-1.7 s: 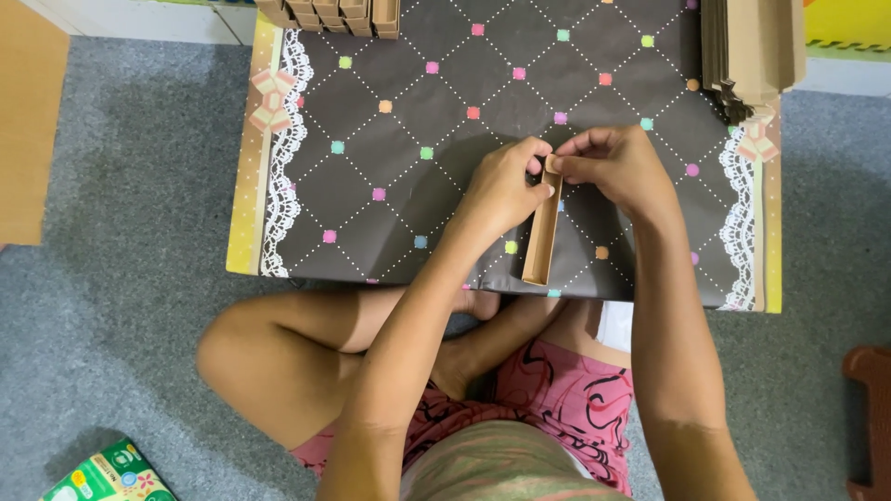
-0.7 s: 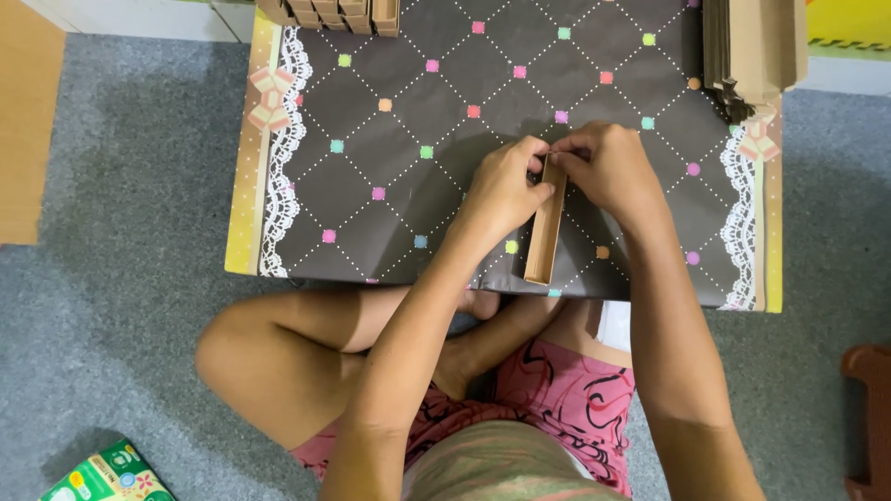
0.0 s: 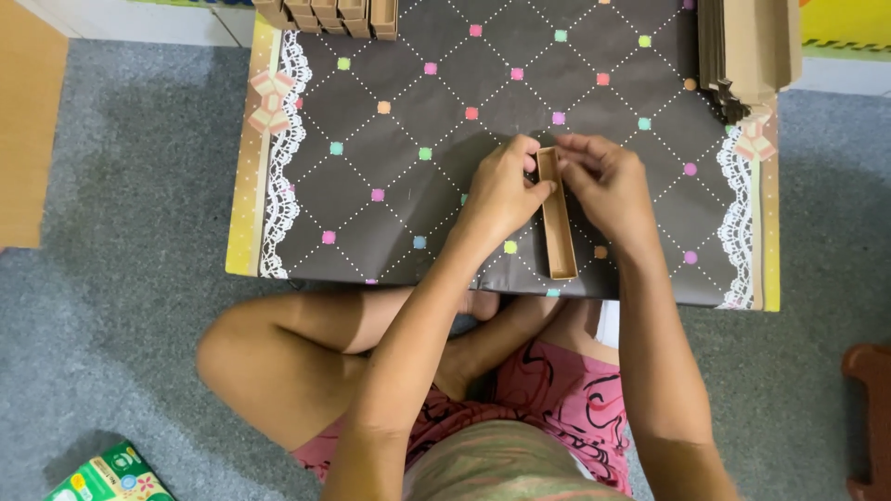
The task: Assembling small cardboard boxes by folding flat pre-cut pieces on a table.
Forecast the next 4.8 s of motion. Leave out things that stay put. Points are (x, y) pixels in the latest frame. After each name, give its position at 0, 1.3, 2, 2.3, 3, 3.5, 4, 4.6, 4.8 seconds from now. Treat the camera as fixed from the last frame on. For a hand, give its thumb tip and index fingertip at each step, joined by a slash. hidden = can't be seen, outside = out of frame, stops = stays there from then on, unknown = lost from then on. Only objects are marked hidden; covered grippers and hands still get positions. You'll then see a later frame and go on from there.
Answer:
narrow brown cardboard box: (555, 213) (557, 184) (552, 181) (541, 182) (530, 180) (529, 181) (528, 183) stops
left hand: (548, 187)/(533, 149) (518, 190)/(523, 185) (512, 182)/(518, 177) (518, 187)/(522, 182) (521, 191)/(528, 186) stops
right hand: (563, 167)/(560, 140) (541, 195)/(544, 189) (578, 202)/(579, 196) (557, 204)/(560, 197) (539, 201)/(540, 196) (540, 205)/(545, 198) (554, 209)/(560, 204) (571, 199)/(562, 198) (580, 197)/(559, 192)

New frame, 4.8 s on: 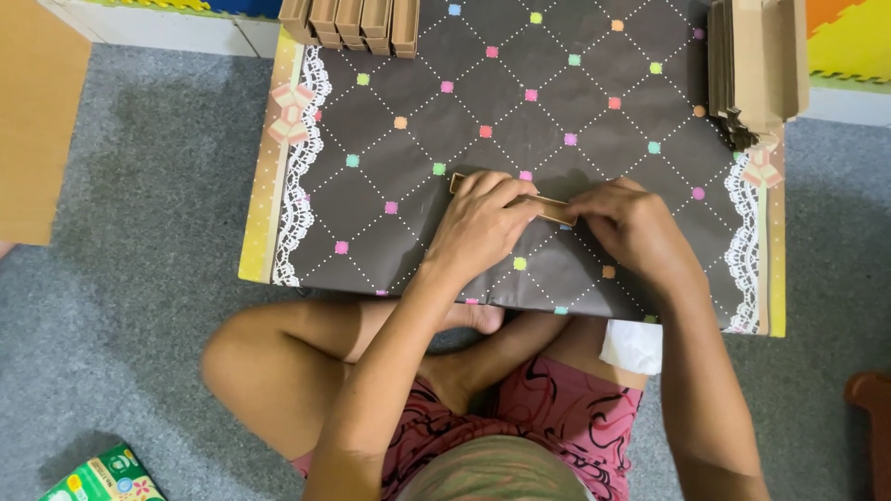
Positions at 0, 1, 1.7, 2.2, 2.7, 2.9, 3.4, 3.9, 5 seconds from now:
narrow brown cardboard box: (532, 203) (530, 204) (524, 203) (526, 202) (516, 202) stops
left hand: (532, 209)/(538, 207) (534, 209)/(537, 209) (512, 191)/(514, 193) (521, 191)/(513, 198) (489, 192)/(492, 191) (487, 193)/(492, 195) (487, 211)/(484, 211) (490, 210)/(488, 210) (496, 210)/(493, 209)
right hand: (589, 218)/(569, 213) (548, 206)/(548, 200) (548, 208)/(547, 206) (541, 206)/(545, 204) (539, 201)/(541, 197) (534, 206)/(537, 201) (533, 207)/(541, 198) (518, 213)/(520, 206) (507, 214)/(511, 209)

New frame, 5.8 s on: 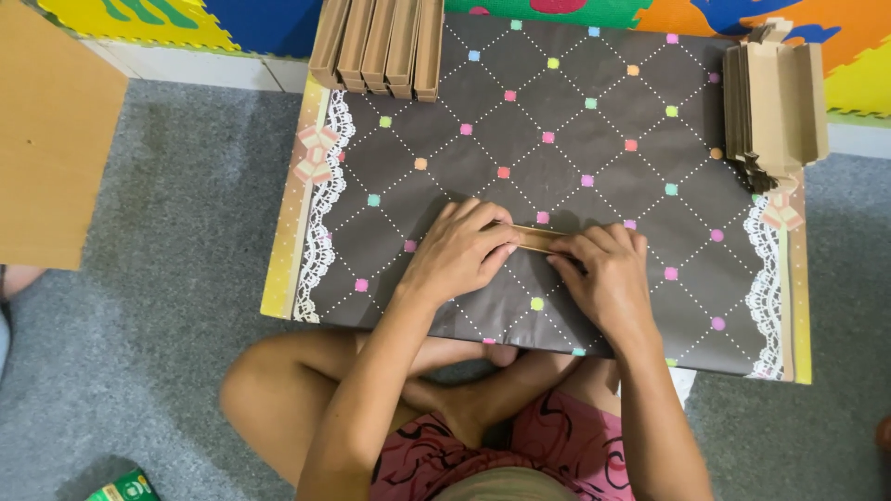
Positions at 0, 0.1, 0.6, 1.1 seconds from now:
right hand: (549, 261)/(553, 250) (553, 261)/(557, 254) (564, 263)/(568, 259) (583, 271)/(589, 258)

